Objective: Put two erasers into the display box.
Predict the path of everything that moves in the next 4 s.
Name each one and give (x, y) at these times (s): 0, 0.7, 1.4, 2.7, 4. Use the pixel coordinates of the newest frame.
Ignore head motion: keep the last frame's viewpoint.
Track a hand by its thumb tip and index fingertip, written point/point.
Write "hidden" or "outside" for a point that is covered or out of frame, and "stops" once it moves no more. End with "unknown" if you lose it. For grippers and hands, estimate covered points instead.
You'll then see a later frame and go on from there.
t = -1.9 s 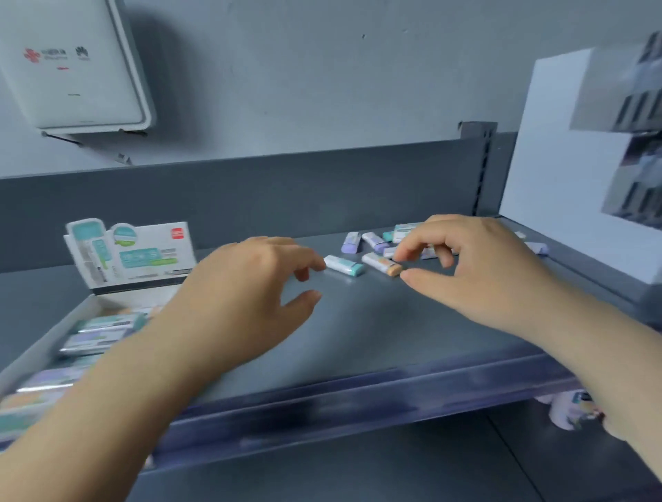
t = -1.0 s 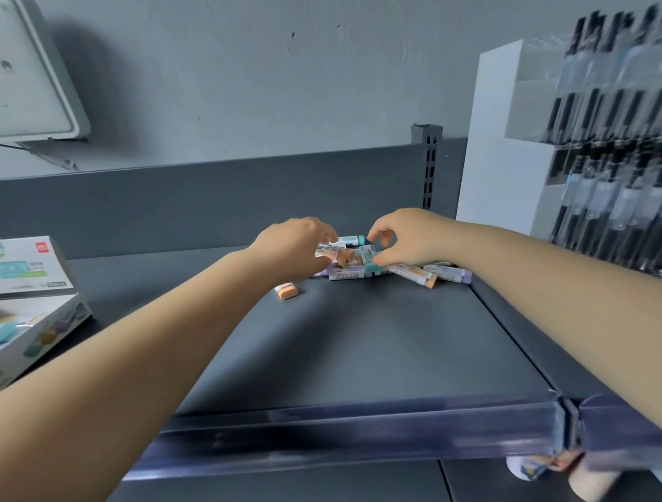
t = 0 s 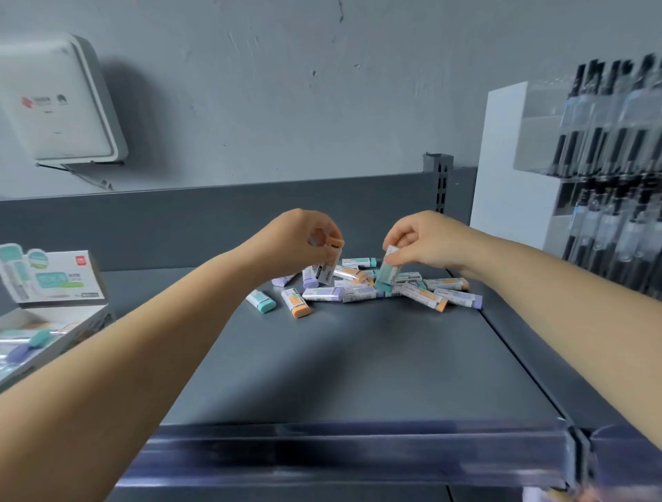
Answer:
orange eraser in white sleeve: (330, 261) (119, 299) outside (28, 303) (78, 317)
teal eraser in white sleeve: (390, 266) (179, 297) (35, 302) (70, 332) (74, 334)
left hand: (339, 249)/(342, 245) (91, 286)/(84, 287) outside outside (44, 306)/(63, 309)
right hand: (381, 260)/(378, 252) (182, 294)/(193, 293) (42, 300)/(39, 293) (72, 328)/(68, 329) (73, 324)/(76, 330)

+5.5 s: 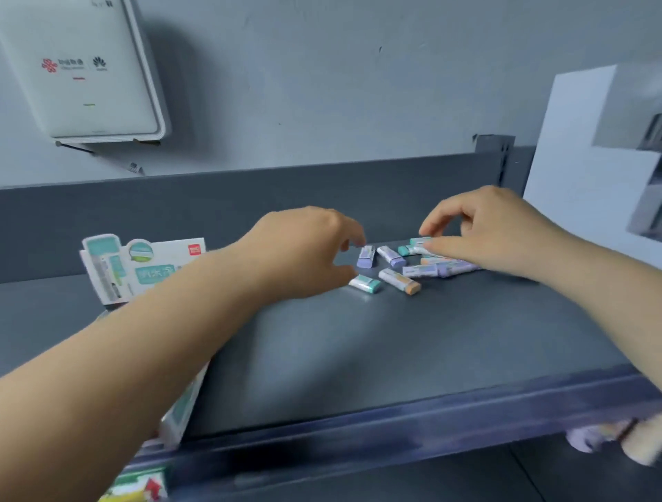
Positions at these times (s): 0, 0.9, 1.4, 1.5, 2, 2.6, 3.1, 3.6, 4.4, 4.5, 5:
orange eraser in white sleeve: (399, 282) (414, 285) (416, 302) (416, 294) (286, 314) (72, 339) (72, 346) (71, 339) (83, 332) (97, 317) (163, 299)
purple eraser in white sleeve: (425, 271) (436, 267) (472, 246) (478, 247) (377, 286) (174, 326) (161, 352) (170, 353) (169, 358) stops
left hand: (360, 259)/(373, 236) (436, 285)/(402, 275) (439, 289)/(428, 289) (436, 277)/(427, 276) (302, 286)/(290, 279) (66, 307)/(59, 314) (67, 324)/(58, 332) (57, 316)/(52, 326) (69, 315)/(60, 324) (86, 303)/(73, 309) (156, 298)/(145, 297)
right hand: (422, 242)/(420, 240) (427, 259)/(427, 269) (466, 240)/(465, 244) (469, 238)/(459, 236) (367, 274)/(385, 265) (178, 319)/(180, 314) (165, 346)/(168, 342) (177, 343)/(174, 339) (160, 326)/(162, 315) (137, 316)/(142, 299) (174, 304)/(179, 299)

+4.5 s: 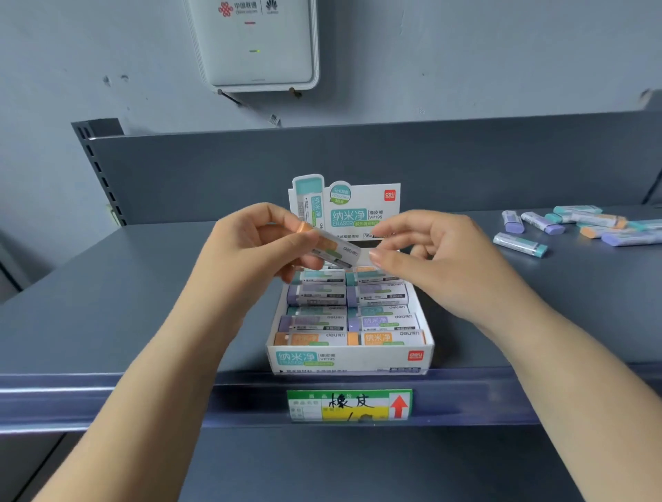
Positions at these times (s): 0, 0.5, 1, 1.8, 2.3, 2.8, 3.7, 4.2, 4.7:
orange eraser in white sleeve: (331, 246) (362, 239) (370, 259) stops
teal eraser in white sleeve: (519, 244) (519, 244) (519, 244) (519, 244) (519, 244) (519, 244) (585, 259) (611, 229) (437, 219)
purple eraser in white sleeve: (629, 238) (629, 238) (629, 238) (629, 238) (629, 238) (629, 238) (632, 246) outside (527, 209)
left hand: (316, 233)/(309, 236) (353, 237)/(342, 236) (352, 252)/(353, 254) (357, 225)/(363, 227) (510, 193)/(510, 172) (528, 237)/(539, 221) (605, 265)/(597, 250) (621, 214)/(617, 206) (428, 201)/(424, 208)
right hand: (365, 249)/(363, 234) (367, 245)/(373, 240) (381, 247)/(376, 245) (400, 222)/(394, 229) (588, 202)/(590, 188) outside/(661, 230) (640, 255)/(643, 243) outside (518, 210)/(509, 215)

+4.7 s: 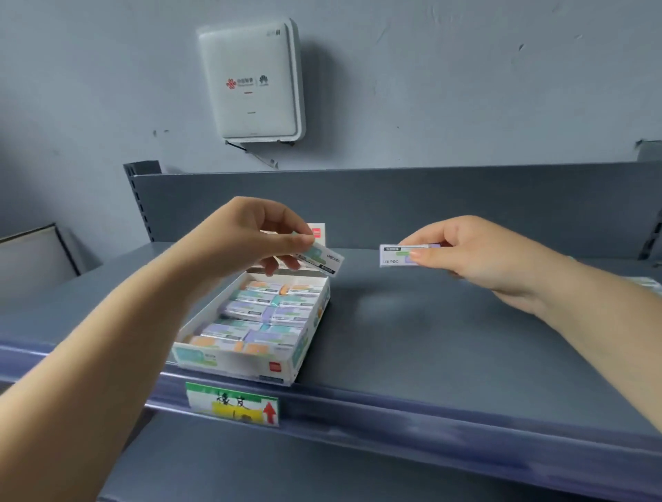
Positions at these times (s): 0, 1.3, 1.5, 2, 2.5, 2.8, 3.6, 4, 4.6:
teal eraser in white sleeve: (319, 257) (237, 319) (239, 319) (228, 318) stops
purple eraser in white sleeve: (410, 255) (286, 272) (272, 273) (240, 297) stops
left hand: (314, 241)/(311, 247) (229, 306)/(236, 310) (228, 306)/(239, 309) (209, 277)/(212, 285) (213, 280)/(219, 285) (242, 246)/(252, 237) (608, 288)/(606, 266) (624, 281)/(619, 271) (635, 305)/(623, 300)
right hand: (405, 254)/(391, 258) (284, 272)/(269, 275) (265, 275)/(258, 273) (232, 295)/(229, 291) (237, 283)/(233, 283) (317, 247)/(307, 246) outside/(661, 276) outside outside

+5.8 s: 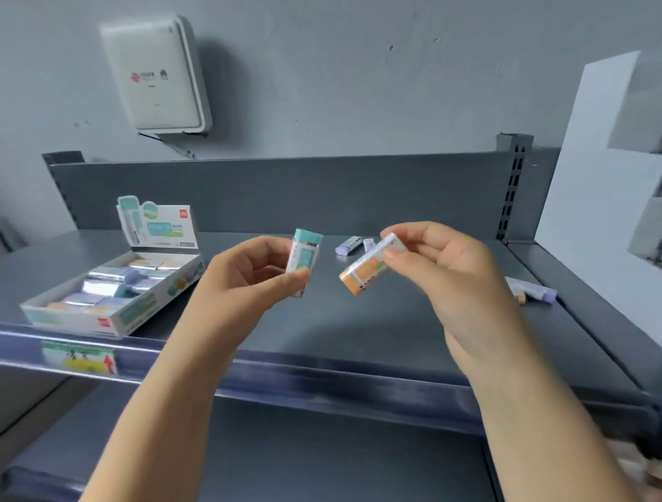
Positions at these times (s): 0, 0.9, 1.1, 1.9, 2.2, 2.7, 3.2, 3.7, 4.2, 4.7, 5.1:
teal eraser in white sleeve: (303, 259) (3, 253) (8, 248) (40, 237) (39, 241) (60, 231) (118, 250) (120, 262) stops
orange eraser in white sleeve: (372, 264) (121, 260) (108, 252) (111, 247) (117, 253) stops
left hand: (315, 276)/(316, 259) (12, 261)/(18, 240) (15, 255)/(17, 239) (50, 242)/(50, 224) (58, 248)/(45, 229) (76, 232)/(56, 220) (122, 247)/(114, 243) (122, 254)/(131, 254) (122, 209)/(137, 200) (320, 234)/(333, 216) (457, 275)/(457, 259)
right hand: (379, 244)/(373, 235) (144, 256)/(140, 249) (136, 249)/(129, 245) (125, 246)/(135, 239) (130, 253)/(143, 251) (153, 250)/(158, 258) (145, 259)/(144, 253) (137, 260)/(135, 258) (174, 219)/(169, 218) (390, 229)/(383, 222) (516, 260)/(499, 255)

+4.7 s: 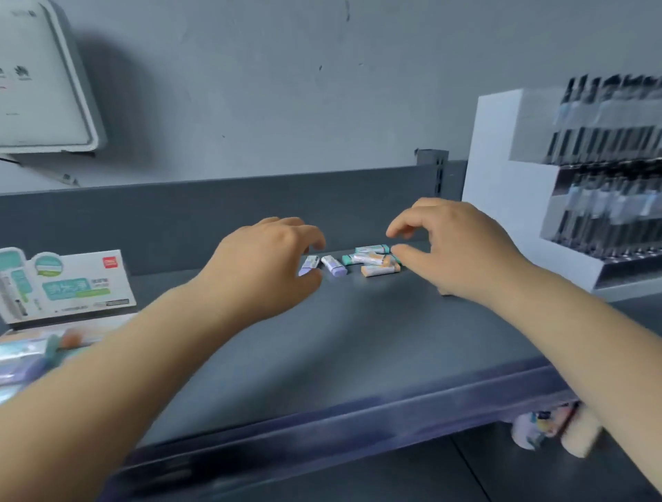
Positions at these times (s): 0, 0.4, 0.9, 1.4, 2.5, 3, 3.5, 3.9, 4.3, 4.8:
orange eraser in white sleeve: (456, 287) (456, 287) (462, 290) (440, 253) outside outside outside outside outside outside
purple eraser in white sleeve: hidden (489, 277) (482, 276) (504, 246) outside outside outside outside outside outside
left hand: (327, 259)/(331, 238) (446, 277)/(437, 262) (479, 283)/(457, 291) (456, 252)/(445, 257) outside outside outside outside outside outside
right hand: (396, 244)/(384, 238) (482, 255)/(465, 253) (478, 272)/(461, 262) (491, 247)/(488, 242) outside/(24, 365) outside outside outside outside (58, 321)/(51, 314)

